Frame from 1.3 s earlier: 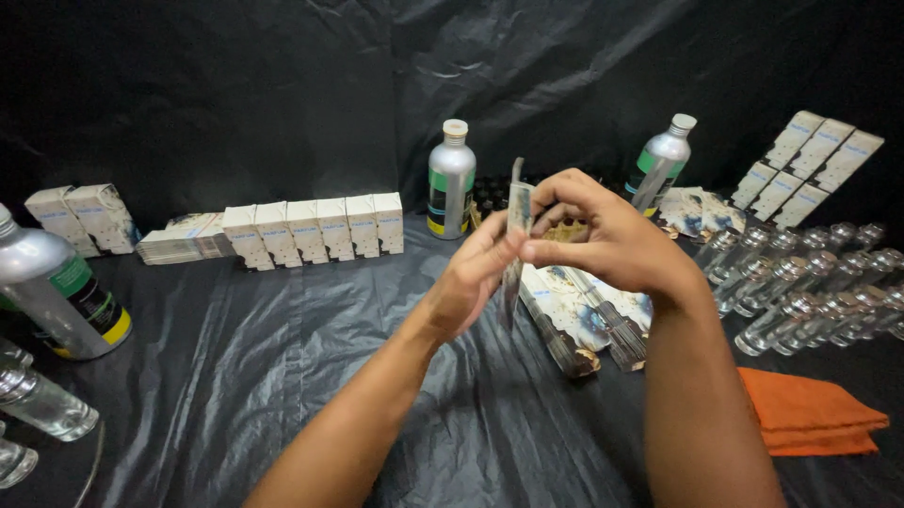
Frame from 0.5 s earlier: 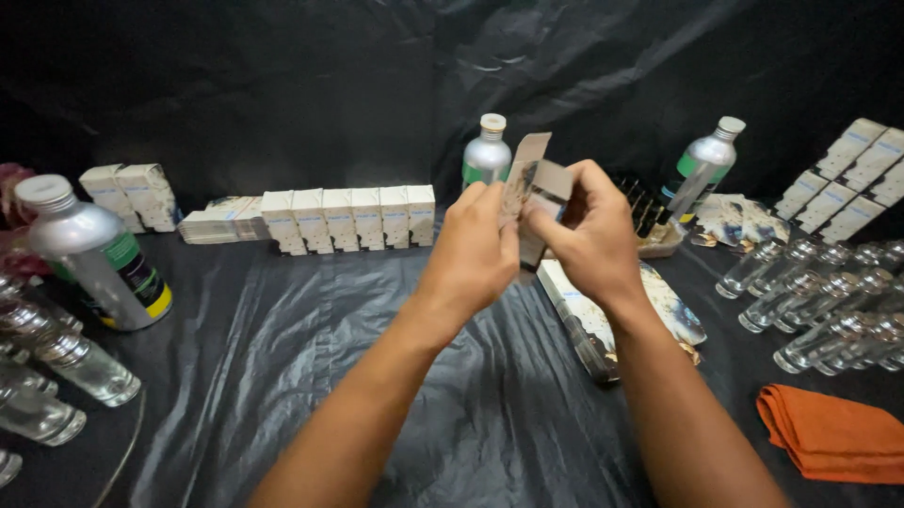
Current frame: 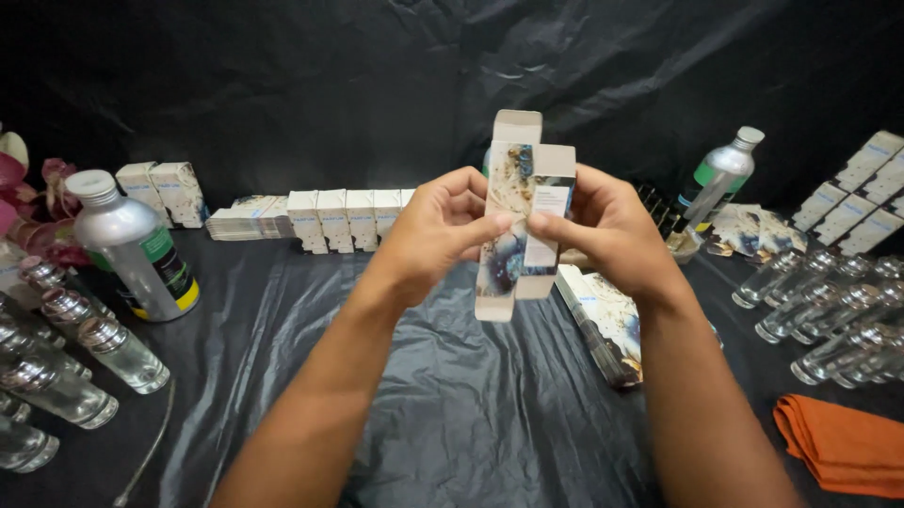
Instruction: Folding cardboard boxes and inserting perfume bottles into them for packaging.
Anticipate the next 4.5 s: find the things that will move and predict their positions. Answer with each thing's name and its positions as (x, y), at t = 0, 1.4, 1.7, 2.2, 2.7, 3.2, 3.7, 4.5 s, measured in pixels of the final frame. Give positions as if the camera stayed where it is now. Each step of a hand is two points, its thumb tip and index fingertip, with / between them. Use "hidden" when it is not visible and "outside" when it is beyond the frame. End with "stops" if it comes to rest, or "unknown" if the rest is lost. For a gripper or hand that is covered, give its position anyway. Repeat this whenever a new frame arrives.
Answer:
printed cardboard perfume box: (523, 219) (497, 227) (497, 227) (495, 242) (509, 263) (506, 270) stops
left hand: (517, 223)/(505, 208) (488, 223)/(488, 209) (487, 230)/(477, 192) (499, 268)/(489, 210) (501, 294)/(505, 239) (511, 284)/(516, 244) stops
right hand: (517, 221)/(520, 190) (521, 229)/(544, 175) (513, 242)/(519, 178) (535, 179)/(546, 153) (524, 193)/(523, 188) (530, 213)/(520, 201) (521, 210)/(515, 200) (530, 213)/(518, 204)

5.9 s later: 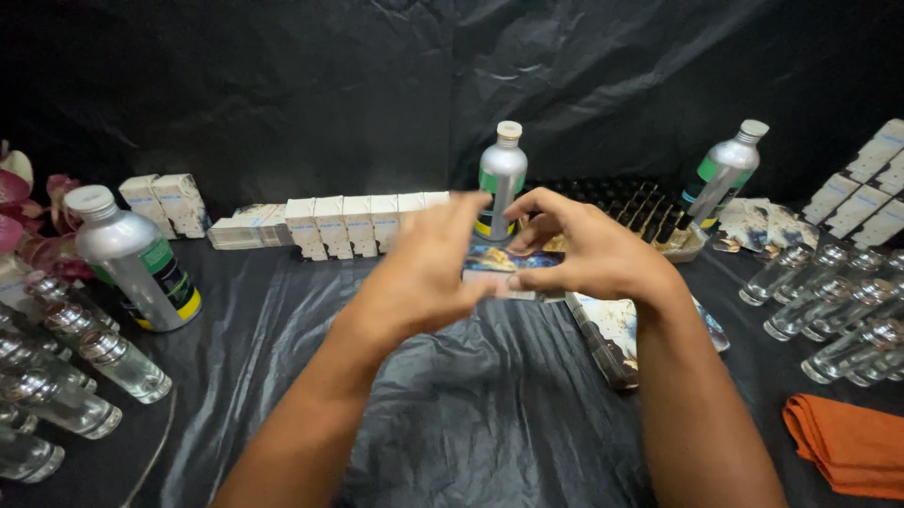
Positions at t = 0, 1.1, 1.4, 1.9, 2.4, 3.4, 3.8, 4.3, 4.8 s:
printed cardboard perfume box: (506, 270) (508, 281) (507, 283) (508, 282) (508, 281) (518, 261) (508, 250) (507, 261) (504, 263)
left hand: (504, 289)/(490, 195) (526, 305)/(510, 257) (529, 308)/(511, 257) (527, 307)/(510, 256) (527, 307)/(511, 256) (519, 303)/(509, 219) (520, 272)/(501, 187) (522, 273)/(510, 210) (515, 273)/(487, 207)
right hand: (511, 289)/(508, 222) (526, 227)/(516, 214) (526, 224)/(516, 210) (527, 225)/(512, 210) (527, 225)/(514, 211) (535, 198)/(534, 174) (530, 203)/(514, 195) (526, 196)/(520, 182) (522, 212)/(514, 204)

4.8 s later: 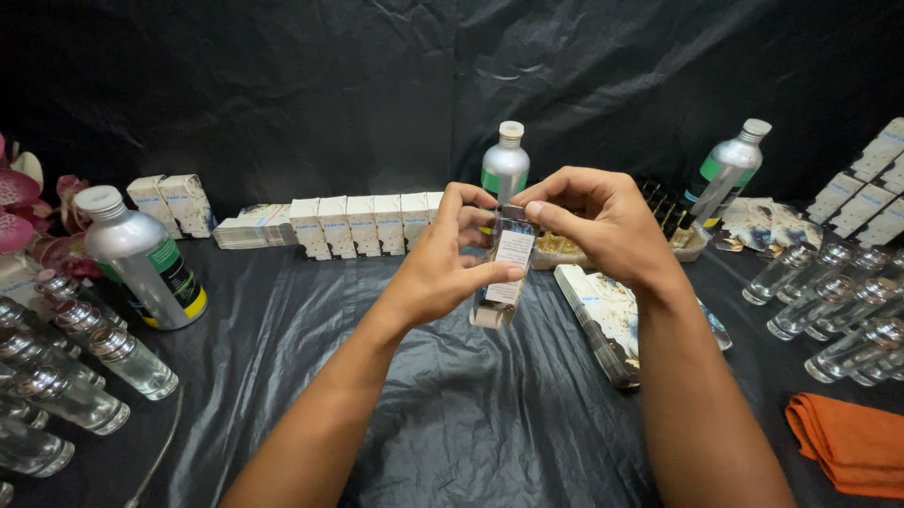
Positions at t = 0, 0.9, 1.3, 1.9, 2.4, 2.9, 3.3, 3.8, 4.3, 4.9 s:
printed cardboard perfume box: (507, 262) (504, 251) (512, 254) (585, 270) (616, 269) (553, 270) (500, 284) (491, 299) stops
small perfume bottle with black cap: hidden hidden hidden hidden (660, 237) (628, 190) (516, 241) hidden hidden hidden
left hand: (518, 272)/(490, 207) (512, 238)/(489, 196) (503, 268)/(480, 206) (595, 294)/(583, 258) (623, 288)/(610, 253) (559, 293)/(549, 258) (511, 308)/(500, 272) (500, 316)/(490, 276) (498, 314)/(490, 274) (497, 304)/(472, 260)
right hand: (525, 212)/(517, 204) (520, 252)/(521, 191) (526, 262)/(533, 190) (631, 207)/(629, 198) (660, 241)/(655, 231) (650, 177)/(650, 165) (539, 225)/(530, 211) (493, 271)/(495, 252) (495, 286)/(492, 260) (520, 260)/(522, 250)

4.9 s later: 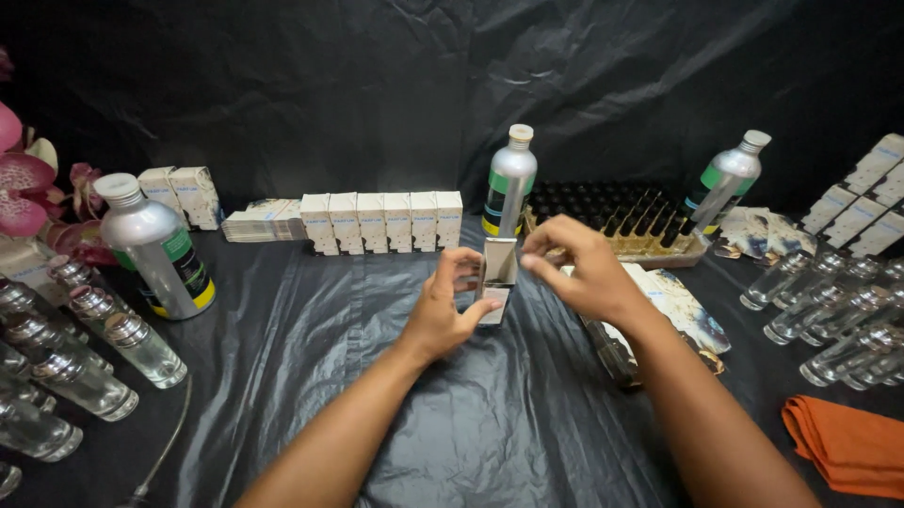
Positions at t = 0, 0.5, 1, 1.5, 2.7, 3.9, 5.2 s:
printed cardboard perfume box: (494, 292) (495, 296) (494, 296) (492, 294) (417, 261) (273, 231) (270, 229)
left hand: (500, 302)/(477, 259) (499, 301)/(495, 272) (500, 291)/(489, 270) (498, 291)/(484, 265) (421, 263)/(414, 226) (276, 230)/(266, 202) (283, 228)/(265, 191)
right hand: (525, 260)/(527, 250) (517, 278)/(510, 266) (502, 271)/(500, 259) (499, 279)/(505, 273) (469, 242)/(461, 238) (326, 246)/(296, 208) (337, 243)/(306, 202)

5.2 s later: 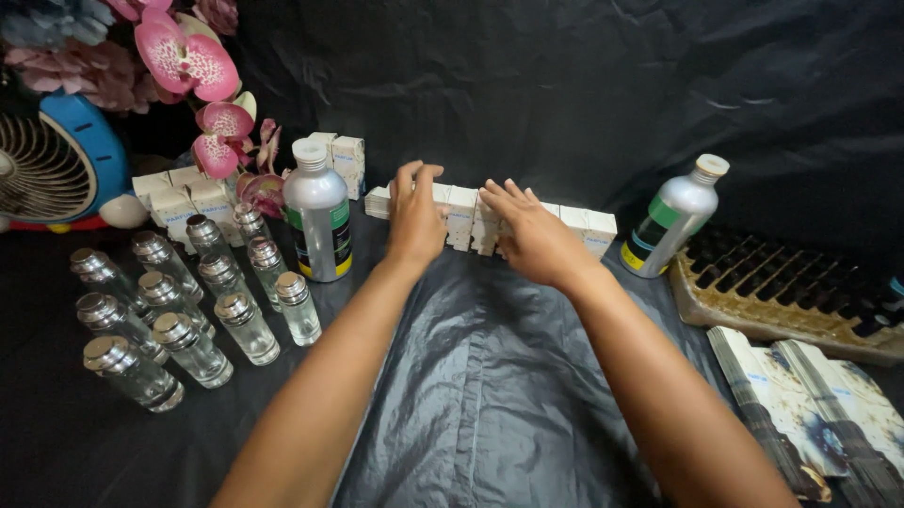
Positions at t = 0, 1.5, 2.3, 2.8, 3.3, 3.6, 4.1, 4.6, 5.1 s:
printed cardboard perfume box: hidden (816, 395) (800, 388) (806, 387) (823, 355) (857, 331) (812, 313) (754, 305) (751, 304)
left hand: (445, 212)/(439, 173) (787, 386)/(791, 393) (766, 376)/(768, 380) (773, 377)/(774, 375) (836, 371)/(815, 371) (819, 336)/(812, 330) (851, 266)/(806, 254) (788, 311)/(756, 293) (726, 324)/(725, 309)
right hand: (502, 241)/(481, 193) (792, 416)/(799, 409) (799, 413)/(796, 411) (807, 406)/(799, 412) (863, 400)/(872, 406) (858, 378)/(856, 381) (843, 334)/(838, 263) (755, 337)/(815, 304) (747, 304)/(818, 322)

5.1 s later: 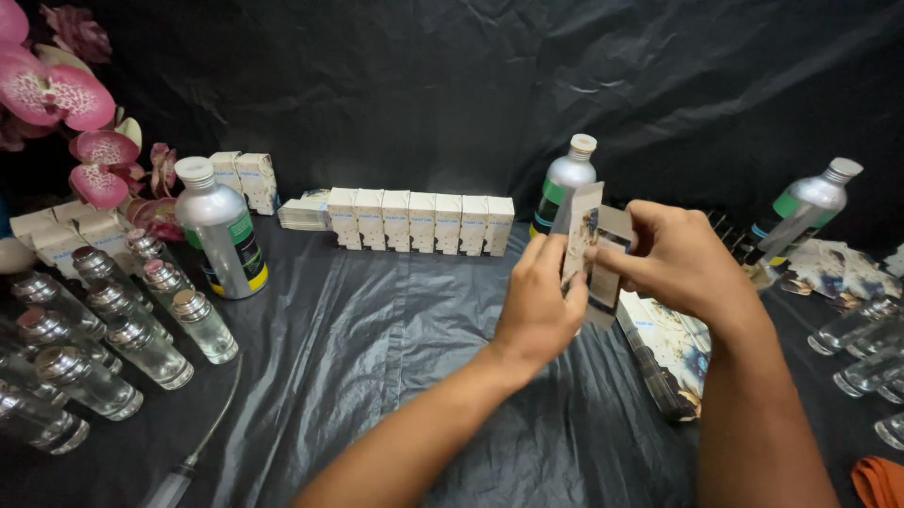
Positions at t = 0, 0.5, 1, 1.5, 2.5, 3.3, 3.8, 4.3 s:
printed cardboard perfume box: (596, 251) (618, 265) (610, 249) (611, 246) (603, 233) (612, 275) (605, 284) (603, 288)
left hand: (578, 271)/(577, 259) (610, 273)/(602, 255) (587, 262)/(581, 259) (589, 253)/(585, 254) (609, 281)/(587, 219) (607, 316)/(607, 261) (612, 304)/(607, 271) (610, 309)/(606, 270)
right hand: (595, 252)/(644, 258) (629, 269)/(622, 242) (610, 269)/(616, 255) (623, 254)/(648, 238) (614, 268)/(624, 227) (629, 212)/(624, 217) (623, 222)/(616, 224) (614, 223)/(613, 230)

